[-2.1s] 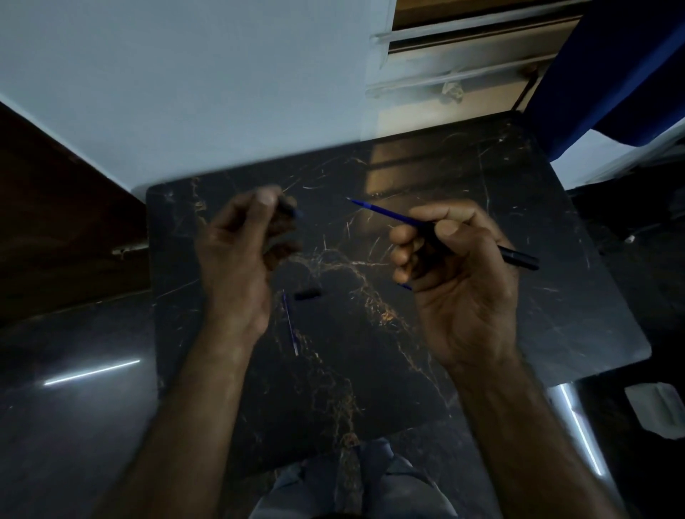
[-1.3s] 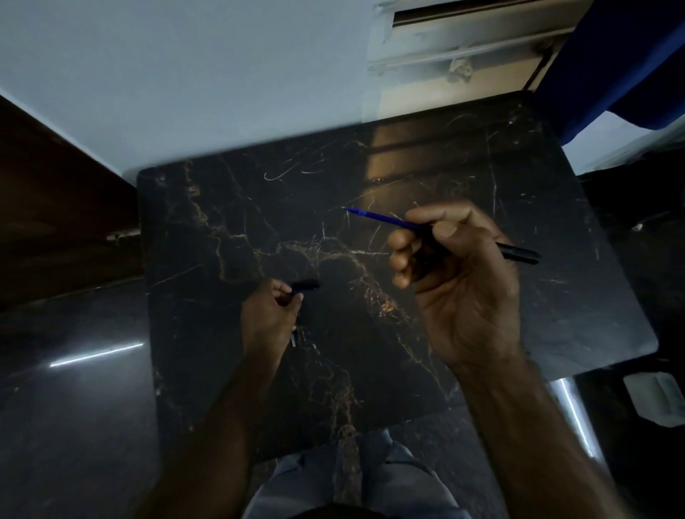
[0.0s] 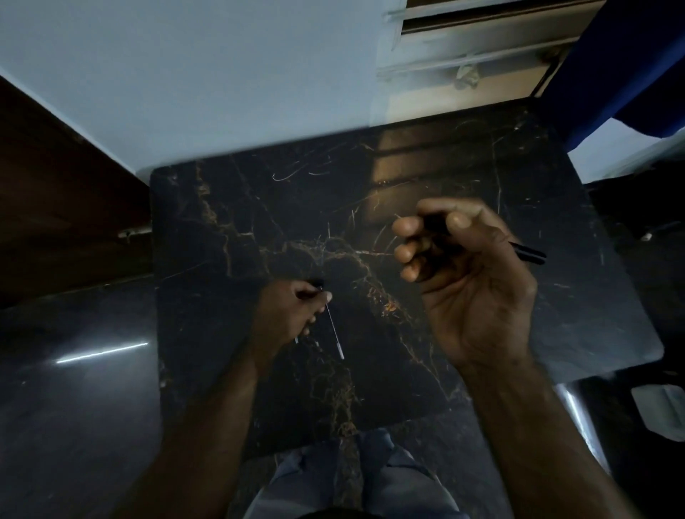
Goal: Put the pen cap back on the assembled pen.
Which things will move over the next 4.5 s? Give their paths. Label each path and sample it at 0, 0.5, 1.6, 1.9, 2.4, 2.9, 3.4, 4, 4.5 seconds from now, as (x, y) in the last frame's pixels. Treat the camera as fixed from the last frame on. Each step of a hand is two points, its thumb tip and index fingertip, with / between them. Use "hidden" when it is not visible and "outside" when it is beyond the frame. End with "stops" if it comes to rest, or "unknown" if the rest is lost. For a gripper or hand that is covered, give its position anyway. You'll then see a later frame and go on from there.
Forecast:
black pen barrel: (487, 240) (486, 249) (469, 246) (460, 242) (488, 212) (479, 223) (433, 230) (421, 239) (419, 249)
blue ink refill: (296, 339) hidden hidden (283, 304) (357, 177) (371, 201) (390, 223) (372, 243) (365, 253)
left hand: (327, 294)/(324, 302) (330, 298)/(316, 314) (297, 318)/(286, 323) (292, 309)/(284, 324) (374, 192)/(380, 196) (387, 204)/(385, 208) (346, 197)/(393, 194) (296, 293)/(289, 299) (305, 305)/(298, 310)
right hand: (447, 223)/(419, 212) (446, 230)/(418, 220) (446, 235)/(447, 249) (426, 237)/(432, 246) (465, 211)/(458, 211) (459, 218)/(452, 222) (416, 227)/(415, 228) (410, 241)/(406, 237) (404, 252)/(405, 246)

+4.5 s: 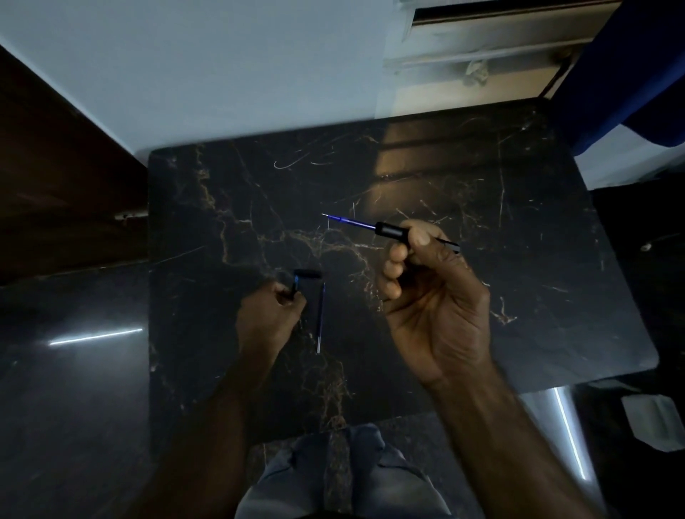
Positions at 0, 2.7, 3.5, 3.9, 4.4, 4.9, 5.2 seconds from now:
black pen barrel: (420, 239) (451, 217) (438, 213) (416, 202) (391, 211) (398, 215) (404, 216)
black pen grip with blue tip: (294, 287) (346, 180) (339, 196) (316, 190) (303, 186) (305, 201) (310, 206)
left hand: (300, 296)/(293, 300) (360, 195)/(368, 184) (354, 209)/(357, 189) (327, 203)/(333, 186) (316, 201)/(322, 186) (320, 214)/(323, 187) (329, 215)/(329, 189)
right hand: (404, 241)/(405, 235) (420, 207)/(421, 203) (416, 198)/(414, 219) (415, 204)/(412, 205) (379, 220)/(384, 201) (386, 215)/(382, 203) (397, 216)/(396, 196)

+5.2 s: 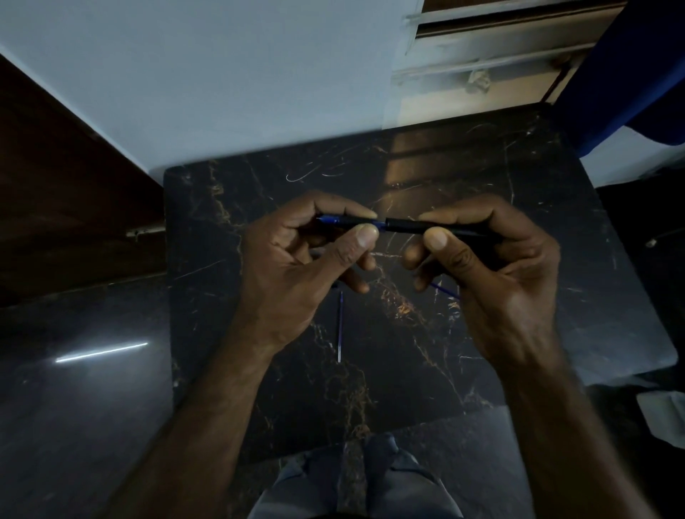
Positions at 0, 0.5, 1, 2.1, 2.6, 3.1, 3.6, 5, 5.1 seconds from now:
black pen barrel: (441, 229) (446, 238) (457, 240) (460, 221) (436, 218) (412, 221) (409, 202) (509, 220) (509, 219)
black pen grip with blue tip: (347, 222) (348, 233) (362, 226) (367, 219) (343, 214) (315, 219) (313, 198) (420, 187) (416, 183)
black pen cap: (331, 285) (331, 285) (331, 285) (331, 285) (331, 285) (331, 285) (331, 285) (351, 171) (346, 163)
left hand: (365, 230)/(365, 205) (368, 241)/(372, 218) (381, 237)/(384, 220) (381, 228)/(388, 208) (358, 225)/(367, 202) (329, 227)/(337, 209) (331, 205)/(330, 173) (348, 184)/(339, 141) (343, 177)/(332, 132)
right hand: (435, 229)/(431, 209) (435, 239)/(429, 217) (456, 207)/(436, 254) (467, 211)/(459, 230) (435, 222)/(422, 204) (401, 221)/(399, 219) (402, 196)/(402, 216) (497, 216)/(489, 211) (503, 212)/(490, 205)

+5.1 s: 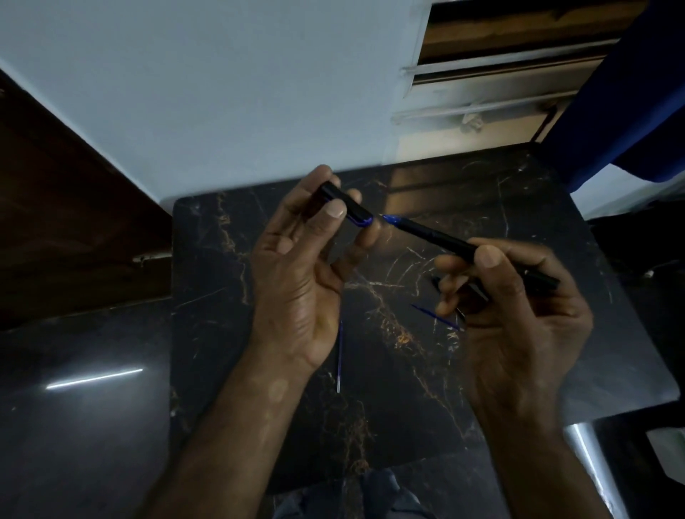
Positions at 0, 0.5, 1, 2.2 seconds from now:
black pen barrel: (496, 260) (530, 257) (520, 265) (313, 376)
black pen grip with blue tip: (410, 226) (425, 224) (429, 258) hidden
black pen cap: (347, 204) (373, 227) (379, 260) (310, 330)
left hand: (344, 219)/(335, 179) (366, 241)/(372, 212) (388, 249)/(409, 238) (316, 332)/(306, 324)
right hand: (489, 254)/(478, 247) (503, 247)/(513, 236) (497, 255)/(495, 256) (366, 364)/(365, 355)

